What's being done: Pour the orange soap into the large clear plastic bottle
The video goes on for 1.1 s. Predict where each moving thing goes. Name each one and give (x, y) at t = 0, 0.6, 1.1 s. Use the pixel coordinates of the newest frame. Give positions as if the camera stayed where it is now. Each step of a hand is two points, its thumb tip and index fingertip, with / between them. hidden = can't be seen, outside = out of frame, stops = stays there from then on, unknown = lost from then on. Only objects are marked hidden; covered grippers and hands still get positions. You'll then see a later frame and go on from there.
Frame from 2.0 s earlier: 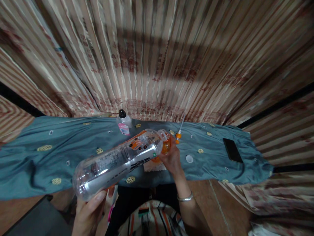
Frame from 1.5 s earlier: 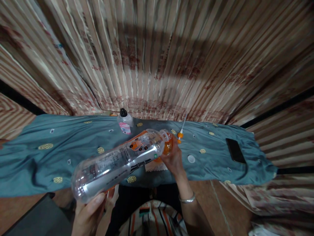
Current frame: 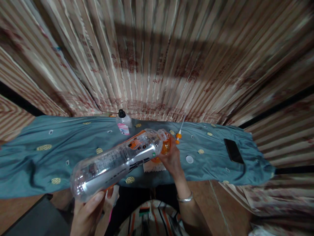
left hand: (104, 183)/(101, 182) (104, 182)/(99, 172) unknown

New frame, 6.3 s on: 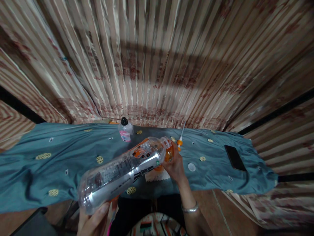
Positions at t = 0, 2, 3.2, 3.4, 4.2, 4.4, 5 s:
left hand: (109, 196)/(102, 182) (109, 197)/(100, 181) (108, 190)/(100, 177) (108, 190)/(100, 176) stops

